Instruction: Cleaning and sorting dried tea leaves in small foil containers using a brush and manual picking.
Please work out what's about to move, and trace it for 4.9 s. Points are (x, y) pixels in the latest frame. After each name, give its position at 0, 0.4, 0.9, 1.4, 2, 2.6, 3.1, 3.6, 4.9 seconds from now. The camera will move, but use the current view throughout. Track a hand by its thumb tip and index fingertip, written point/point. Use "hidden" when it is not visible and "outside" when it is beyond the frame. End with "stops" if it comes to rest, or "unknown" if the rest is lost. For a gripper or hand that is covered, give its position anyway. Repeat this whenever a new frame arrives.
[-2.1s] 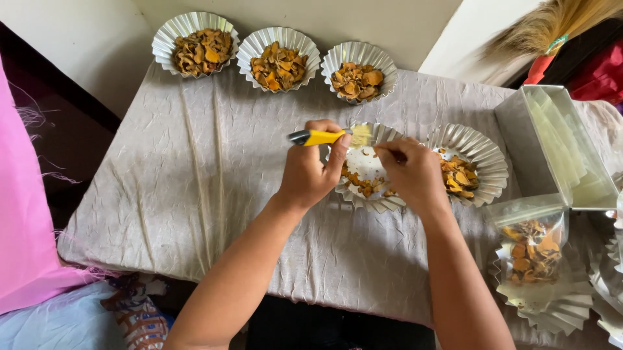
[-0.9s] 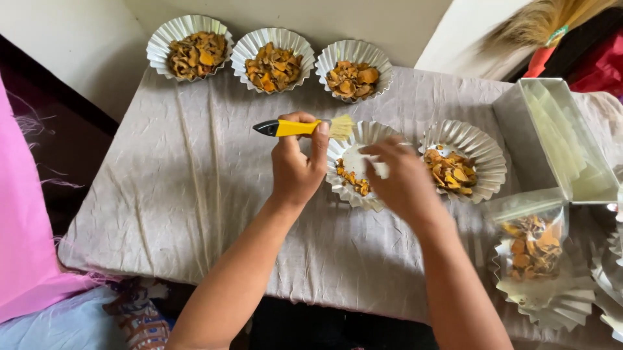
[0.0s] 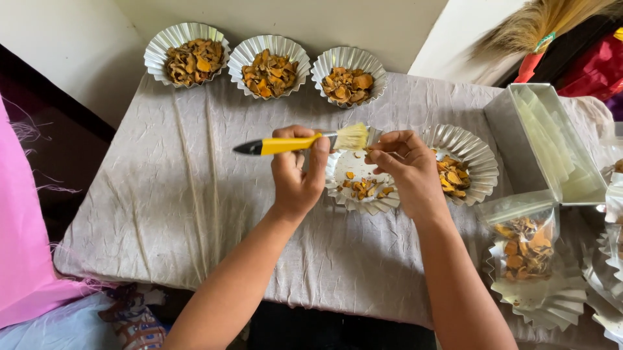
yellow-handled brush: (302, 143) (318, 142) (317, 141) (317, 141) (316, 142) (320, 142) (321, 142) (318, 146) (317, 135)
right hand: (375, 156)/(381, 140) (423, 144)/(431, 135) (385, 185)/(380, 177) (380, 185)/(378, 181) (443, 152)/(448, 143) (371, 189)/(362, 175) (364, 190)/(364, 186) (397, 154)/(397, 149) (363, 184)/(366, 171)

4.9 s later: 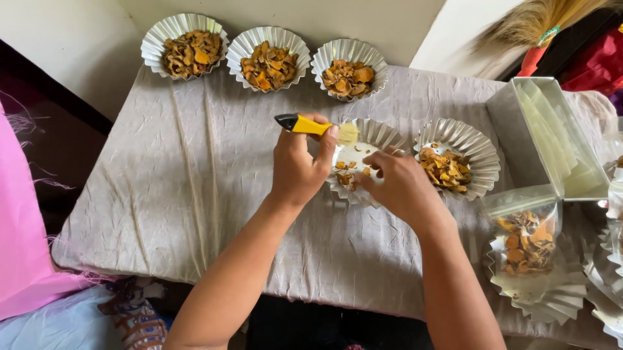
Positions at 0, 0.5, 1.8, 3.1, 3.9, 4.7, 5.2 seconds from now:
yellow-handled brush: (316, 128) (316, 128) (317, 128) (325, 134) (324, 132) (330, 136) (368, 167)
left hand: (338, 130)/(329, 124) (337, 130)/(326, 122) (337, 131)/(327, 122) (340, 138)/(333, 130) (344, 137)/(335, 128) (345, 142)/(341, 137) (373, 171)/(385, 165)
right hand: (363, 178)/(366, 165) (356, 177)/(357, 175) (372, 191)/(370, 185) (436, 159)/(431, 149) (360, 185)/(362, 182) (438, 159)/(439, 164) (413, 160)/(420, 153)

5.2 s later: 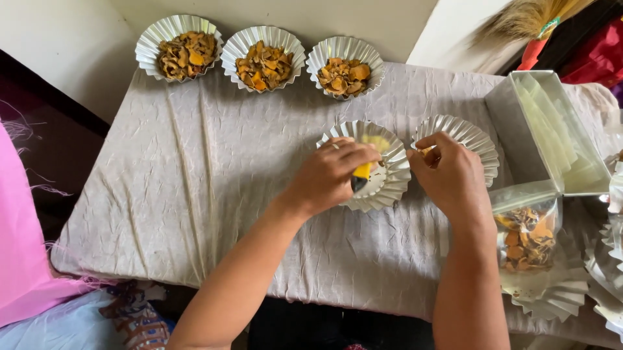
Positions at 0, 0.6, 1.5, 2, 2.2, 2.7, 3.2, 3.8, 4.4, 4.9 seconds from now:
yellow-handled brush: (365, 166) (343, 172) (333, 154) (314, 150) (305, 138) (326, 152) (304, 132) (296, 128) stops
left hand: (371, 169)/(382, 164) (351, 172)/(350, 167) (347, 151)/(343, 151) (335, 144)/(335, 144) (326, 136)/(326, 136) (342, 154)/(339, 156) (321, 125)/(324, 124) (310, 120)/(311, 113) stops
right hand: (411, 158)/(418, 151) (389, 163)/(391, 153) (361, 186)/(361, 181) (379, 152)/(379, 144) (396, 150)/(396, 140) (452, 156)/(444, 155) (368, 163)/(359, 150) (352, 192)/(342, 172) (338, 183)/(334, 172) (355, 169)/(354, 160)

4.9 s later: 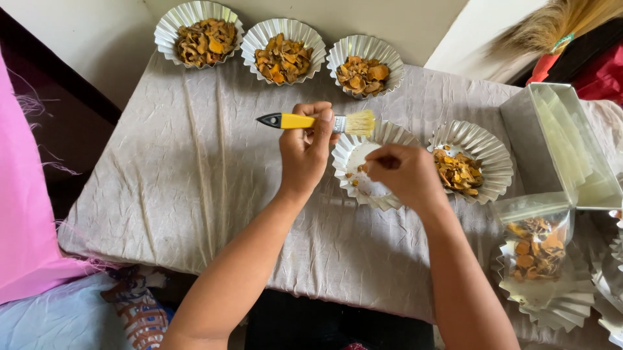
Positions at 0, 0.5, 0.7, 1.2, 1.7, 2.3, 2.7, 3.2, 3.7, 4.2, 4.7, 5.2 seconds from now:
yellow-handled brush: (315, 122) (318, 128) (324, 130) (345, 149) (321, 124) (315, 122) (311, 120) (309, 120) (307, 118) (313, 124) (311, 122) (307, 119)
left hand: (329, 116)/(330, 113) (335, 123)/(334, 130) (343, 127)/(342, 135) (361, 151)/(359, 154) (333, 116)/(333, 116) (327, 113)/(327, 111) (322, 112)/(321, 109) (321, 111)/(321, 107) (317, 110)/(317, 106) (328, 118)/(329, 123) (322, 114)/(324, 121) (320, 110)/(321, 116)
right hand: (369, 168)/(369, 160) (442, 157)/(441, 149) (463, 164)/(461, 164) (431, 154)/(429, 150) (357, 174)/(352, 163) (348, 181)/(345, 173) (348, 174)/(350, 174) (348, 181)/(346, 178) (347, 175)/(350, 174) (404, 144)/(400, 146) (467, 155)/(470, 174) (355, 188)/(360, 175)

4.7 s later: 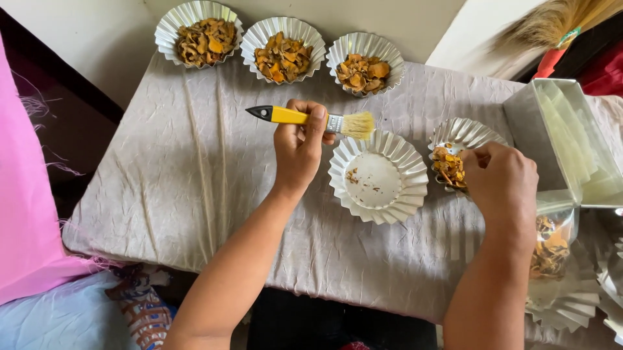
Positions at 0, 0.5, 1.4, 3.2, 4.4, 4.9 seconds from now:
yellow-handled brush: (310, 120) (306, 117) (308, 120) (301, 116) (302, 110) (416, 180)
left hand: (320, 112)/(323, 119) (318, 108)/(320, 113) (317, 109)/(320, 116) (315, 102)/(318, 110) (313, 97)/(319, 110) (417, 174)/(453, 168)
right hand: (469, 152)/(472, 172) (355, 186)/(360, 173) (370, 159)/(375, 156) unknown

